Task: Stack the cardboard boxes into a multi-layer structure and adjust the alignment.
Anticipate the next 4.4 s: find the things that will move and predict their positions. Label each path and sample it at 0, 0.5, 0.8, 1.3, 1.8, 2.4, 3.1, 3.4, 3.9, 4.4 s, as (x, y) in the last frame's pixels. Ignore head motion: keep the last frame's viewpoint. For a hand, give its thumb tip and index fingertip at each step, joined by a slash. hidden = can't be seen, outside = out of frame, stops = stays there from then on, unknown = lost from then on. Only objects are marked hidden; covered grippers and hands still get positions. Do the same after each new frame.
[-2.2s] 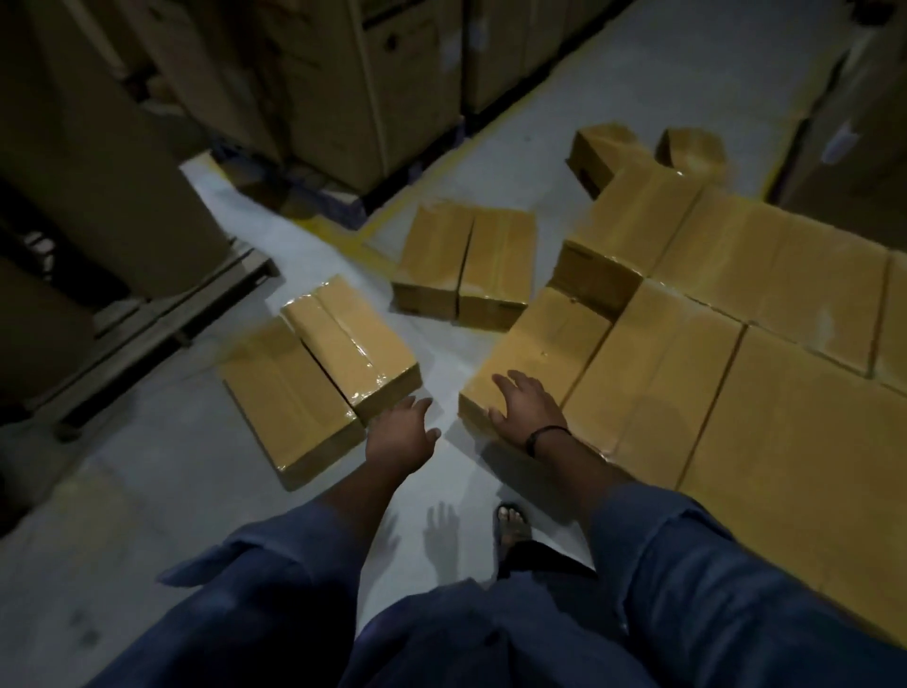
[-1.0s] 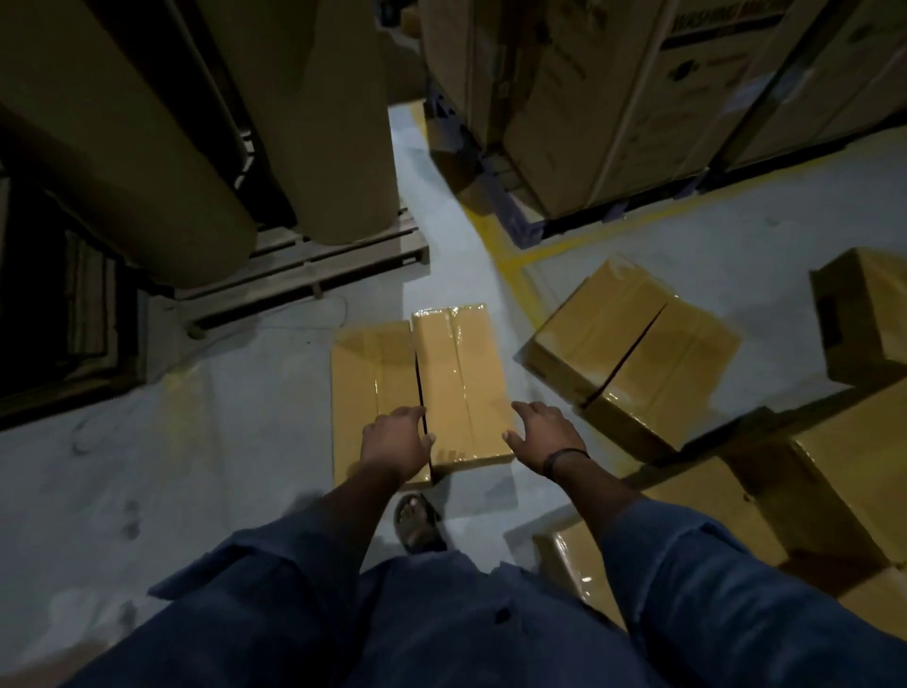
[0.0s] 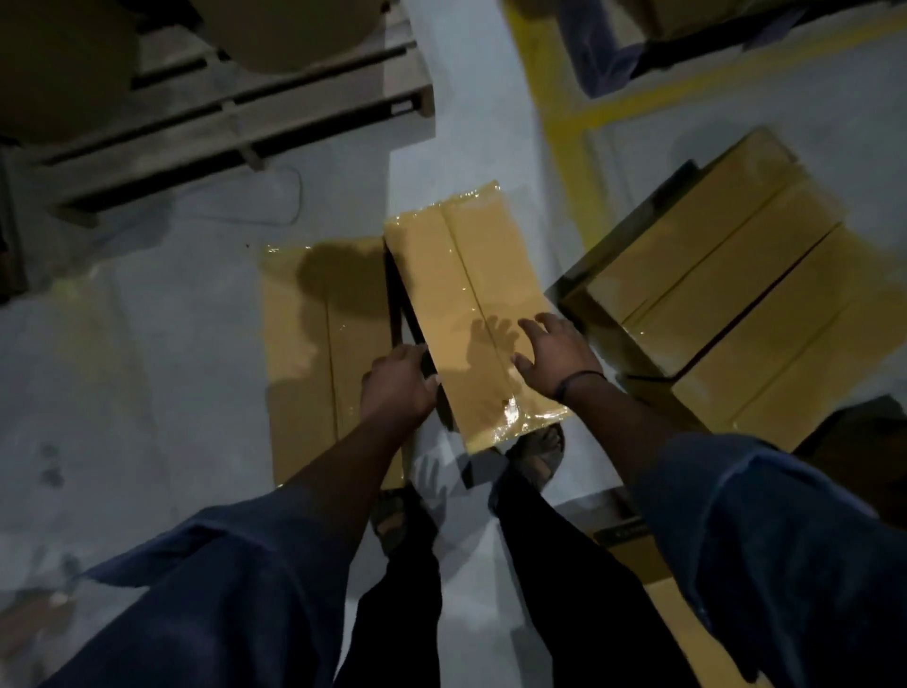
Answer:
taped brown cardboard box: (475, 319) (477, 314) (486, 327) (530, 384) (686, 639) outside outside outside (757, 676) (776, 678)
left hand: (440, 378)/(424, 349) (482, 343)/(450, 308) (489, 359)/(462, 311) (518, 478)/(512, 352) outside outside outside outside outside outside
right hand: (515, 357)/(522, 324) (497, 336)/(504, 288) (500, 344)/(511, 296) (551, 464)/(607, 389) outside outside outside outside outside outside

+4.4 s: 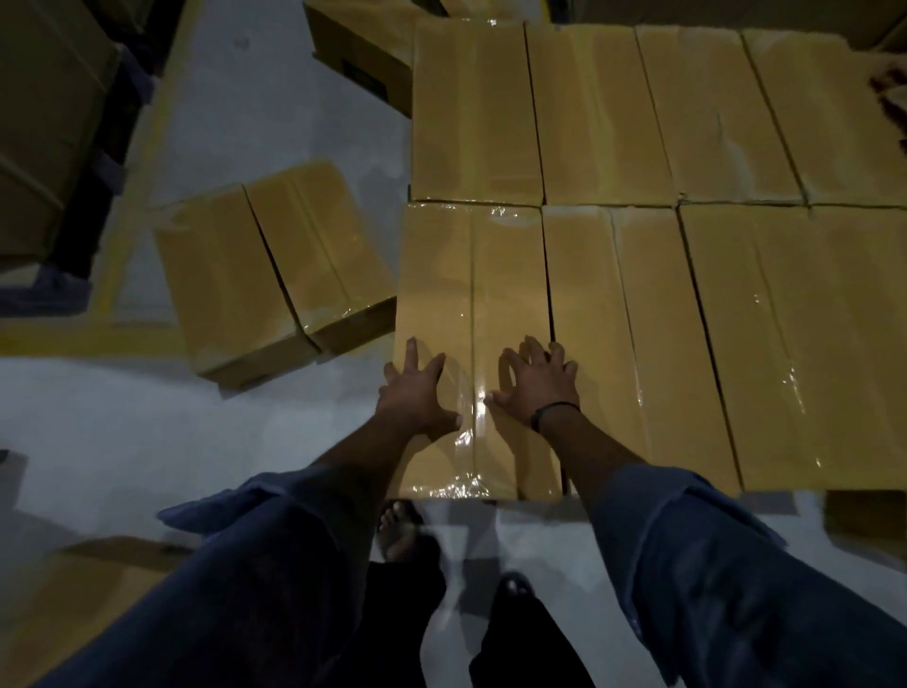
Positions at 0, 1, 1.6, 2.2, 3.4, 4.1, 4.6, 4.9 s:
taped brown cardboard box: (78, 603) (78, 603) (78, 603) (78, 603) (78, 603) (78, 603) (115, 657) outside
left hand: (461, 422)/(441, 353) (449, 501)/(443, 449) (480, 513)/(457, 456) outside/(362, 677) outside outside (151, 670)/(91, 683) outside
right hand: (491, 394)/(510, 355) (554, 501)/(549, 434) (554, 496)/(559, 439) outside/(490, 610) outside (123, 660)/(105, 633) (167, 639)/(142, 620) (79, 684)/(75, 639)

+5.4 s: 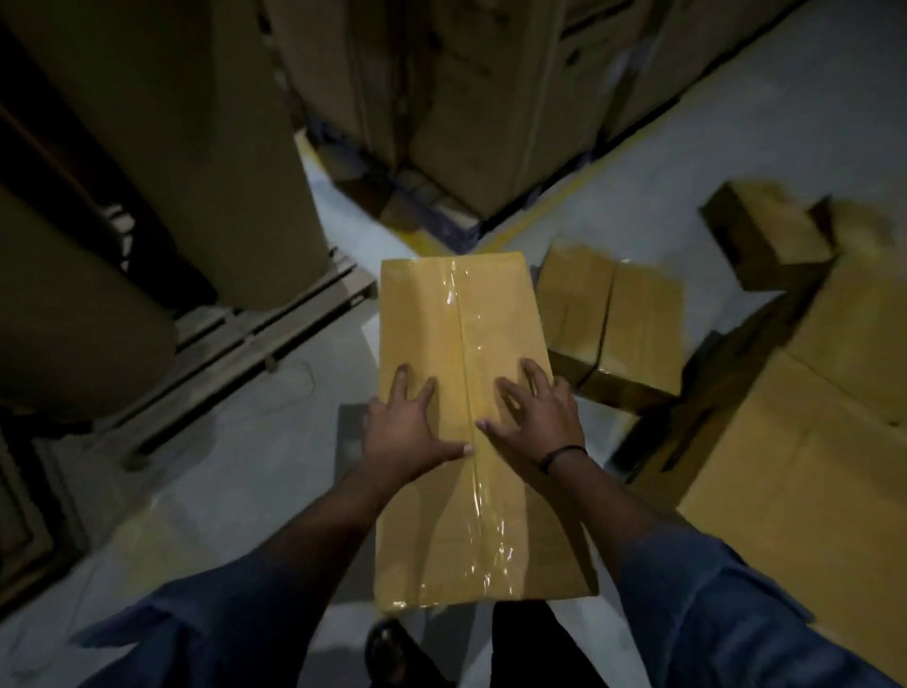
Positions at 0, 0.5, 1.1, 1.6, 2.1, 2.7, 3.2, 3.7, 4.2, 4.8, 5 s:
taped brown cardboard box: (471, 423) (742, 476) outside (893, 483) (859, 463) (863, 464) (895, 473) (900, 483) (868, 472) (884, 469) (884, 467)
left hand: (479, 448)/(434, 373) (783, 531)/(741, 401) outside outside (887, 462)/(868, 402) (822, 492)/(832, 441) (776, 591)/(792, 533) (779, 590)/(808, 540) (741, 522)/(771, 514) (780, 528)/(791, 526) (781, 523)/(792, 525)
right hand: (481, 420)/(501, 380) (785, 489)/(827, 451) outside outside (906, 479)/outside (893, 525)/(902, 506) (893, 651)/(898, 612) outside (889, 661)/(884, 612) outside outside

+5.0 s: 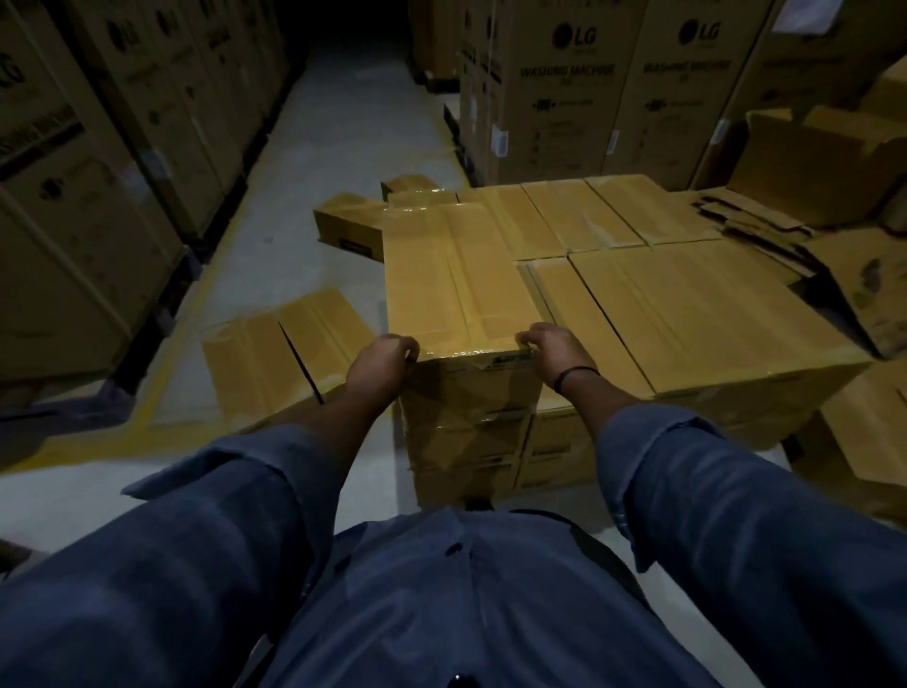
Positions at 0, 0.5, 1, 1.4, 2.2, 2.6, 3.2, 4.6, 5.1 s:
left hand: (408, 364)/(414, 359) (407, 360)/(412, 353) (382, 301)/(378, 288) (360, 289)/(359, 291) (348, 279)/(354, 288) (373, 269)/(382, 282) (378, 241)/(388, 256) (380, 268)/(399, 296) (377, 266)/(393, 290)
right hand: (539, 350)/(522, 343) (539, 349)/(518, 340) (520, 294)/(508, 282) (477, 279)/(471, 268) (384, 219)/(385, 215) (385, 215)/(384, 203) (387, 208)/(387, 202) (395, 250)/(397, 237) (428, 274)/(429, 256)

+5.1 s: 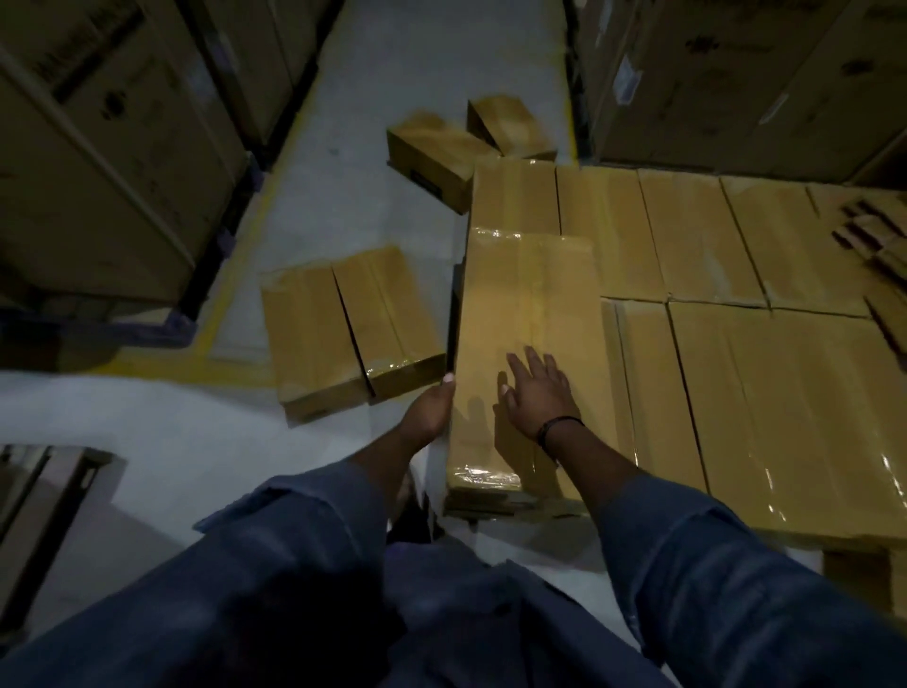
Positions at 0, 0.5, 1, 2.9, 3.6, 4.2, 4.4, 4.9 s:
cardboard box with worn corners: (312, 338) (312, 338) (312, 338) (312, 331) (288, 321) (259, 250) (325, 264) (580, 323)
left hand: (453, 375)/(464, 390) (360, 364)/(351, 372) (191, 332)/(191, 340) (301, 332)/(285, 322) (274, 326)/(261, 303) (234, 280)/(214, 229) (316, 297)/(289, 242) (632, 383)/(577, 286)
right hand: (508, 385)/(513, 353) (436, 367)/(442, 334) (307, 333)/(317, 307) (308, 345)/(315, 317) (274, 317)/(287, 292) (229, 251)/(268, 216) (309, 263)/(343, 223) (603, 332)/(617, 290)

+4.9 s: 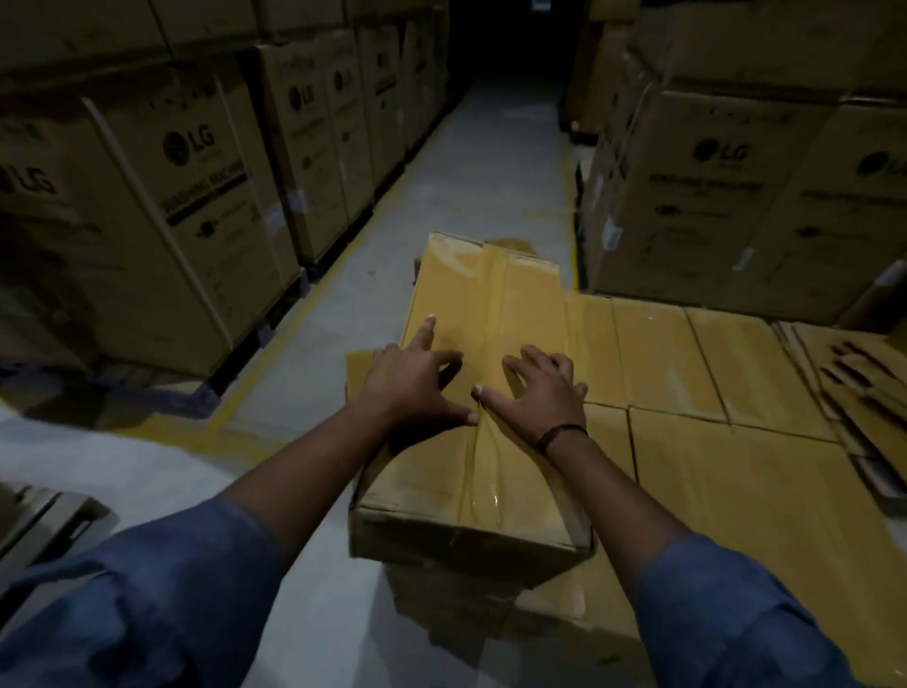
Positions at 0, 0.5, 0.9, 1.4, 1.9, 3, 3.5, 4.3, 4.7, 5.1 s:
cardboard box with worn corners: (482, 390) (665, 500) (720, 488) (695, 466) (636, 445) (622, 456) (634, 467) (631, 483) stops
left hand: (485, 423)/(462, 354) (681, 553)/(624, 454) (735, 536)/(673, 453) (702, 504)/(655, 446) (627, 488)/(602, 437) (599, 522)/(588, 467) (598, 585)/(571, 514) (543, 568)/(555, 552) (538, 571)/(546, 557) (552, 566)/(548, 525)
right hand: (479, 388)/(506, 365) (658, 504)/(677, 456) (714, 498)/(720, 466) (691, 477)/(692, 455) (637, 465)/(645, 449) (635, 510)/(641, 471) (658, 585)/(655, 523) (666, 610)/(673, 557) (661, 607)/(670, 563) (678, 573)/(691, 535)

